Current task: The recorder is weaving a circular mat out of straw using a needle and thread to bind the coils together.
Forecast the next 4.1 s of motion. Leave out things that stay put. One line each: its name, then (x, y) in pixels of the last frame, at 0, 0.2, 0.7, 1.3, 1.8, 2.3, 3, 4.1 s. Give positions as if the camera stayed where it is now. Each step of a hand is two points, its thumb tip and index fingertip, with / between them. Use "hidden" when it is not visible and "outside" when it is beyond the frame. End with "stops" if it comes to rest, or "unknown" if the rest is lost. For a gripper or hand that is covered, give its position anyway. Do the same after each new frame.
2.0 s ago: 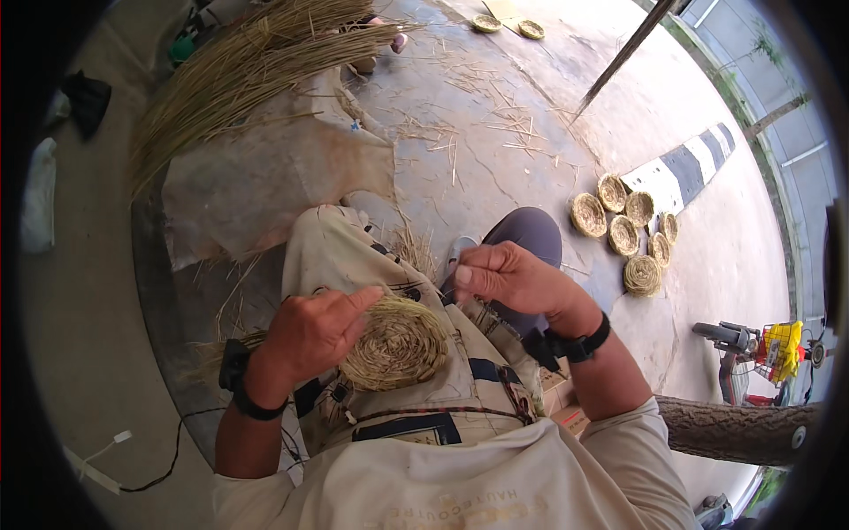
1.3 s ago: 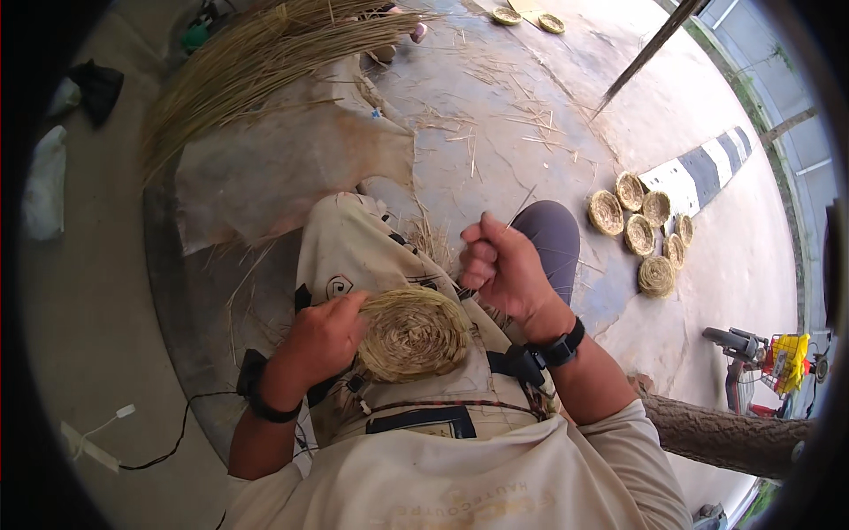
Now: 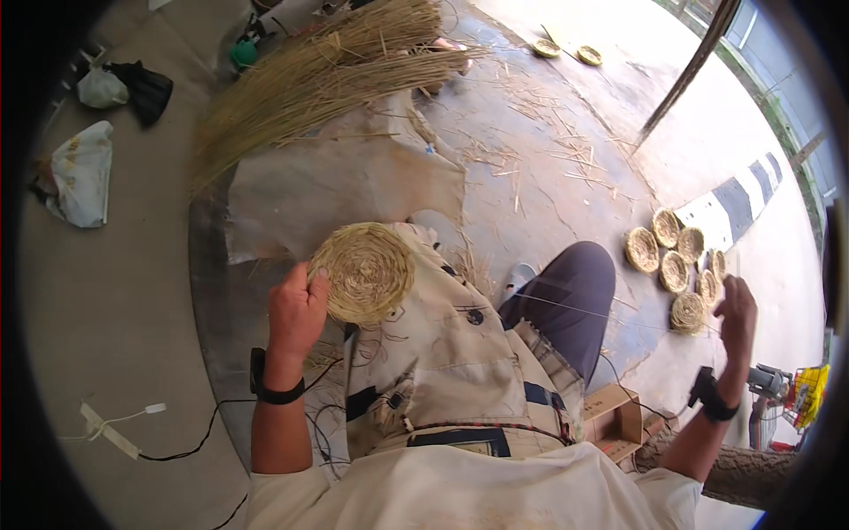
coiled straw mat in progress: (362, 273) (291, 250) (271, 287) (357, 279) (453, 303) (460, 295) (464, 299) (256, 281)
metal needle with thread: (667, 349) (715, 317) (763, 275) (675, 295) (442, 319) (438, 314) (423, 265) hidden
left hand: (324, 273)/(318, 270) (257, 258)/(253, 260) (241, 282)/(233, 279) (309, 273)/(305, 259) (406, 299)/(400, 281) (415, 302)/(406, 285) (429, 307)/(425, 281) (224, 277)/(219, 266)
right hand: (729, 281)/(722, 285) (758, 308)/(762, 295) (757, 286)/(753, 280) (640, 303)/(627, 295) (455, 343)/(455, 330) (453, 340)/(454, 330) (462, 333)/(476, 333) (712, 257)/(707, 254)

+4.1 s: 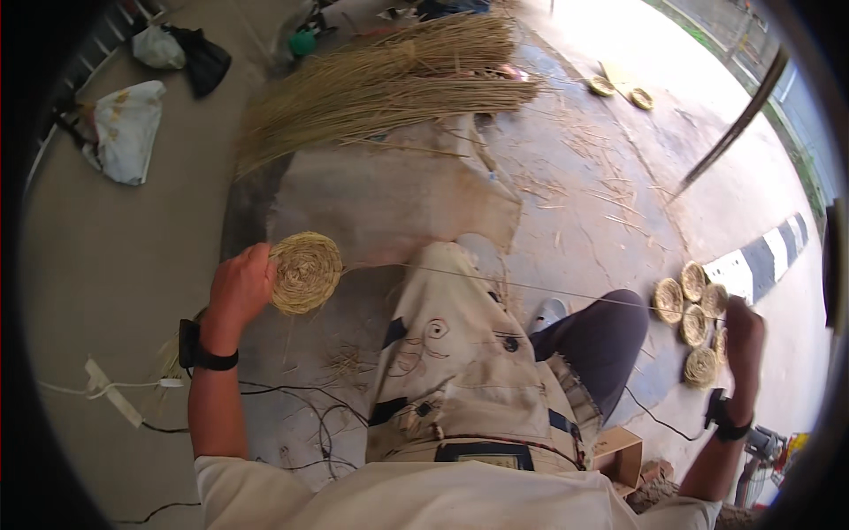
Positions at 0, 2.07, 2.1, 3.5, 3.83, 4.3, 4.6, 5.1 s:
coiled straw mat in progress: (304, 273) (471, 296) (470, 295) (414, 347) (481, 375) (486, 380) (482, 383) (492, 381)
metal needle with thread: hidden hidden hidden hidden (513, 341) (548, 274) (485, 331) hidden
left hand: (271, 263)/(268, 251) (436, 274)/(425, 273) (437, 274)/(426, 274) (385, 315)/(381, 306) (461, 348)/(459, 333) (471, 351)/(471, 335) (447, 358)/(454, 333) (461, 354)/(467, 333)
right hand: (732, 312)/(729, 309) (511, 350)/(518, 368) (511, 354)/(519, 369) (699, 316)/(694, 292) (528, 351)/(517, 335) (544, 282)/(530, 303) (495, 359)/(515, 351) (517, 306)/(495, 316)

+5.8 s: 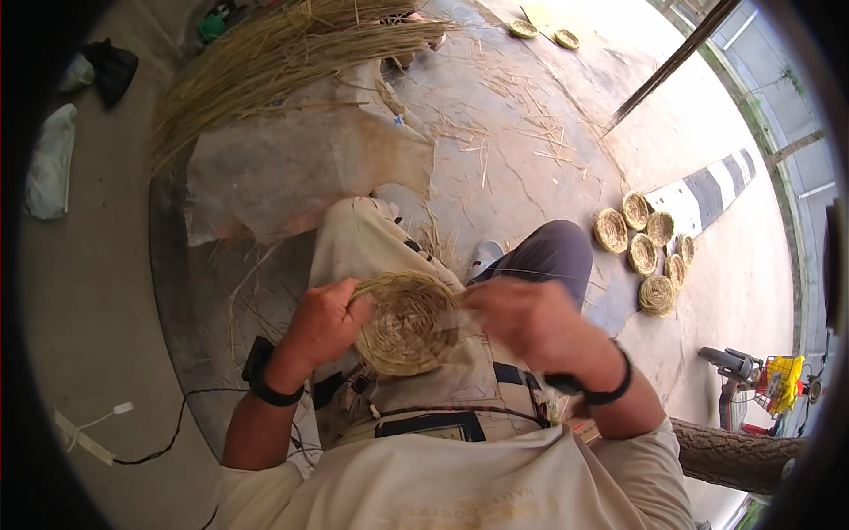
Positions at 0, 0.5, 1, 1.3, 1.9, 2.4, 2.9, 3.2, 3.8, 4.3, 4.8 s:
coiled straw mat in progress: (406, 323) (194, 262) (376, 280) (402, 285) (415, 279) (428, 280) (448, 320) (386, 280) (181, 284) (436, 339) (440, 338)
metal needle with thread: hidden (729, 247) (386, 294) (399, 299) hidden hidden (431, 165) (641, 214) (746, 262) (703, 242) (553, 196)
left hand: (370, 299)/(362, 291) (165, 261)/(162, 267) (331, 267)/(323, 251) (354, 277)/(345, 258) (370, 285)/(360, 262) (387, 297)/(385, 268) (413, 315)/(421, 292) (343, 270)/(340, 246) (152, 278)/(145, 270) (397, 313)/(407, 283) (410, 311)/(430, 275)
right hand: (489, 332)/(476, 314) (732, 265)/(731, 255) (412, 321)/(410, 309) (410, 321)/(412, 309) (405, 314)/(411, 310) (415, 309)/(423, 308) (425, 197)/(427, 195) (578, 221)/(541, 240) (740, 274)/(739, 280) (435, 274)/(413, 241) (526, 210)/(484, 223)

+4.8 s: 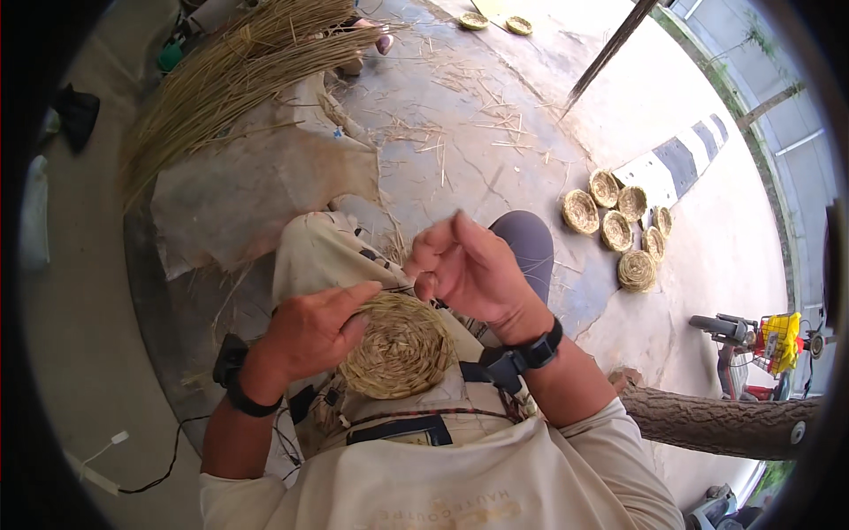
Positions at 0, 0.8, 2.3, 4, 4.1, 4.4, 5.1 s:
coiled straw mat in progress: (395, 344) (407, 346) (292, 273) (374, 294) (369, 307) (408, 327) (199, 291)
metal needle with thread: (491, 185) (506, 173) hidden (326, 257) (327, 256) hidden hidden
left hand: (363, 320)/(377, 283) (356, 329)/(360, 297) (251, 271)/(245, 267) (347, 309)/(340, 283) (347, 311)/(341, 287) (366, 319)/(368, 307) (168, 290)/(160, 280)
right hand: (463, 205)/(421, 224) (474, 198)/(449, 220) (471, 321)/(456, 307) (378, 315)/(397, 315) (382, 307)/(401, 307) (364, 235)/(369, 231) (642, 235)/(640, 230)

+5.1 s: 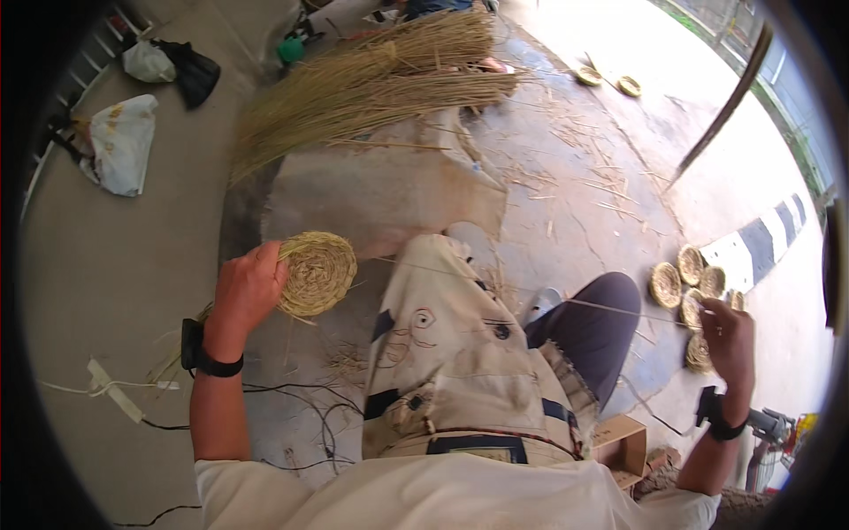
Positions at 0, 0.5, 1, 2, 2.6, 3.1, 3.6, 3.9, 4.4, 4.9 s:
coiled straw mat in progress: (316, 273) (380, 317) (485, 369) (499, 375) (496, 354) (400, 286) (436, 292) (475, 316) (492, 309) (507, 319)
metal needle with thread: hidden hidden hidden (642, 257) (425, 445) (443, 399) (459, 354) (468, 328) hidden hidden
left hand: (284, 262)/(278, 252) (344, 299)/(339, 286) (449, 339)/(463, 311) (453, 353)/(463, 329) (456, 352)/(463, 328) (358, 279)/(350, 280) (392, 282)/(386, 278) (432, 305)/(425, 299) (447, 318)/(446, 302) (454, 331)/(464, 306)
right hand: (717, 310)/(715, 306) (744, 311)/(743, 299) (546, 373)/(530, 357) (608, 270)/(583, 284) (440, 439)/(426, 430) (735, 308)/(730, 298) (578, 360)/(571, 346) (481, 350)/(484, 341) (478, 337)/(480, 335) (488, 347)/(496, 344)

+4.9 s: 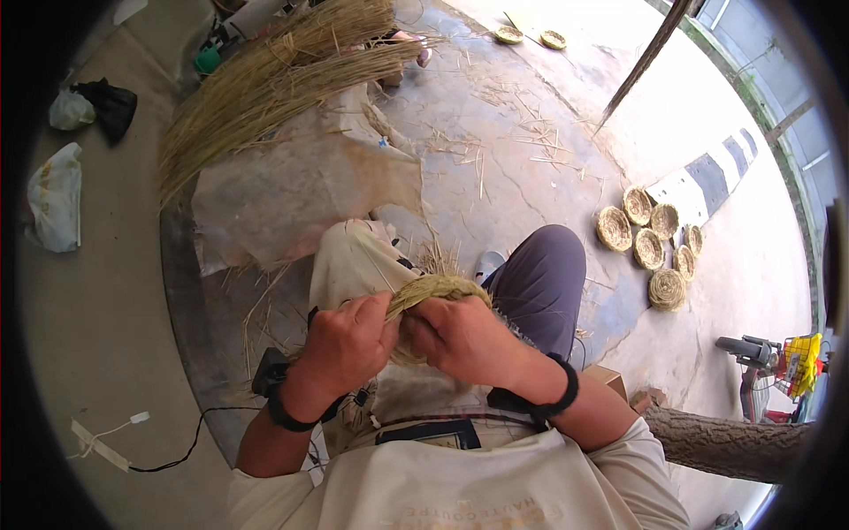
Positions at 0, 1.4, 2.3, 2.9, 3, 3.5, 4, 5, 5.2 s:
coiled straw mat in progress: (431, 297) (210, 315) (411, 352) (415, 355) (420, 354) (427, 326) (407, 337) (384, 303) (397, 306)
metal needle with thread: hidden (763, 259) (518, 226) (431, 299) (435, 301) (330, 443) (348, 399) (384, 317) (395, 324)
left hand: (378, 320)/(382, 292) (184, 309)/(177, 309) (382, 324)/(395, 290) (371, 335)/(376, 311) (372, 335)/(376, 313) (377, 336)/(381, 311) (371, 315)/(366, 305) (336, 297)/(332, 284) (350, 302)/(345, 291)
right hand: (414, 332)/(423, 327) (750, 261)/(748, 252) (486, 253)/(463, 277) (447, 301)/(449, 313) (453, 300)/(452, 314) (361, 409)/(350, 402) (470, 360)/(460, 355) (413, 341)/(407, 327) (412, 342)/(413, 331)

